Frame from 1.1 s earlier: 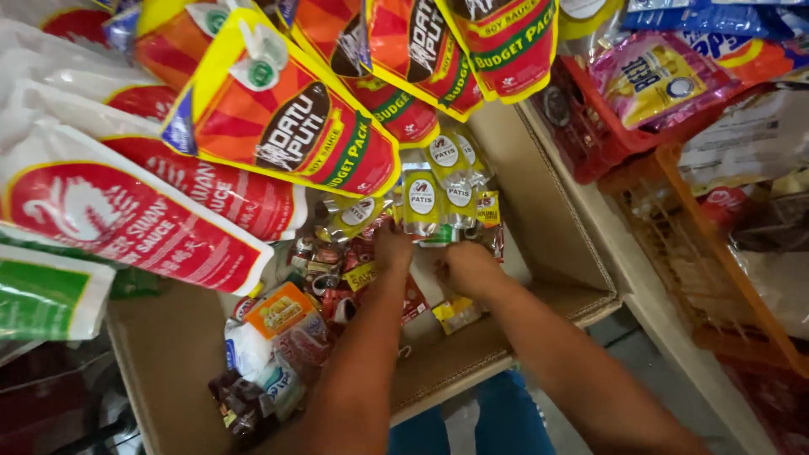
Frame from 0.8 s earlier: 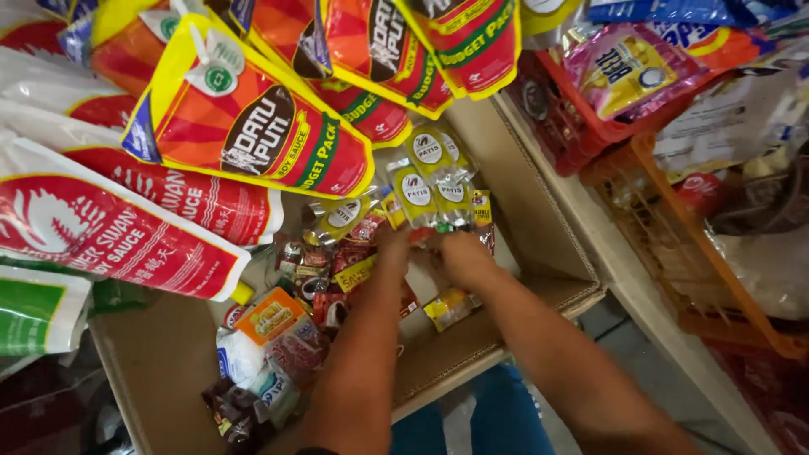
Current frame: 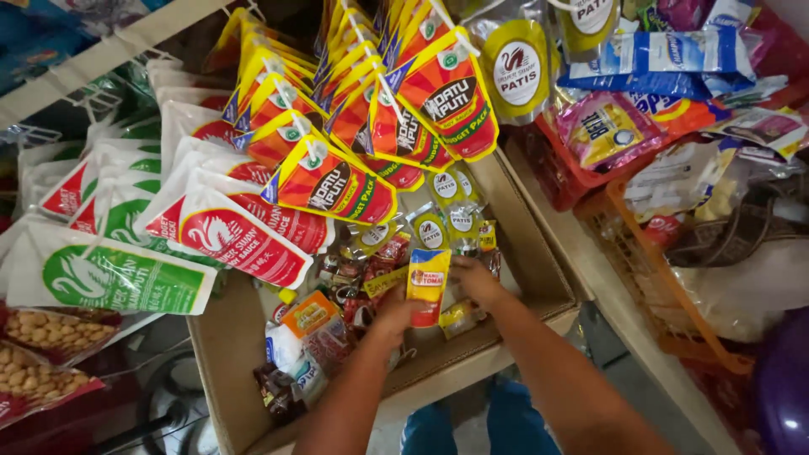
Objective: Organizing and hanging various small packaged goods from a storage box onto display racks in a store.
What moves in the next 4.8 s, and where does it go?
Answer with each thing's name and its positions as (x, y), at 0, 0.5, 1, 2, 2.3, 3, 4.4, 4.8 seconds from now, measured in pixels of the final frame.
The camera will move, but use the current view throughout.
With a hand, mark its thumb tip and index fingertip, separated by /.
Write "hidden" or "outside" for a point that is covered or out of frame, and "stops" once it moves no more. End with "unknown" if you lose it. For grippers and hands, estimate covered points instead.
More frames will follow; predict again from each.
red and yellow sauce pouch: (427, 286) (448, 303) (446, 306) hidden hidden hidden (445, 311) (445, 311)
yellow patis fish sauce pouch: (430, 233) (423, 243) (417, 254) (603, 158) (663, 78) (646, 68) hidden hidden
left hand: (428, 303)/(428, 285) (429, 258)/(421, 248) (426, 271)/(409, 269) (616, 127)/(589, 104) (682, 20)/outside (643, 20)/outside (442, 259)/(433, 246) (452, 256)/(422, 243)
right hand: (449, 271)/(441, 269) (461, 286)/(461, 265) (455, 297)/(454, 280) (645, 97)/(640, 88) (699, 0)/outside outside (474, 258)/(473, 252) (470, 271)/(471, 267)

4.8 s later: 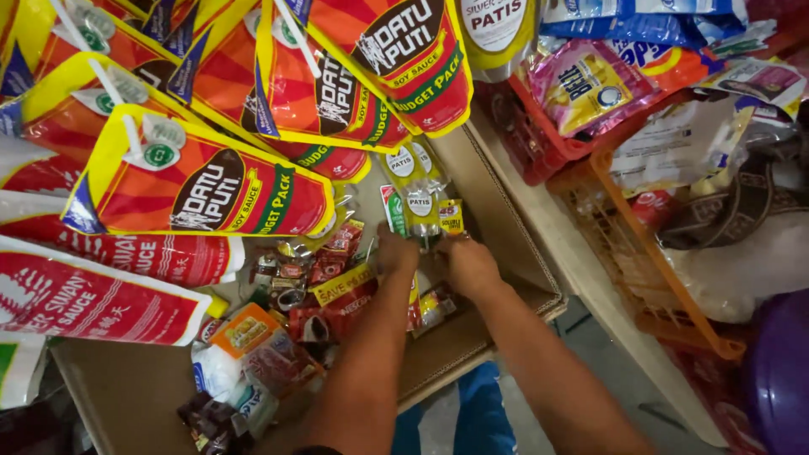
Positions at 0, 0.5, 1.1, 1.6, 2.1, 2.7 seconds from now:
yellow patis fish sauce pouch: (420, 202) (417, 211) (421, 259) (520, 211) (630, 48) (583, 18)
green and white vinegar sachet: (396, 215) (381, 242) stops
left hand: (417, 237)/(381, 225) (420, 233)/(397, 216) (425, 272)/(419, 261) (535, 239)/(497, 184) outside outside
right hand: (437, 261)/(438, 255) (438, 267)/(440, 258) (447, 244)/(448, 239) (574, 159)/(553, 143) outside outside

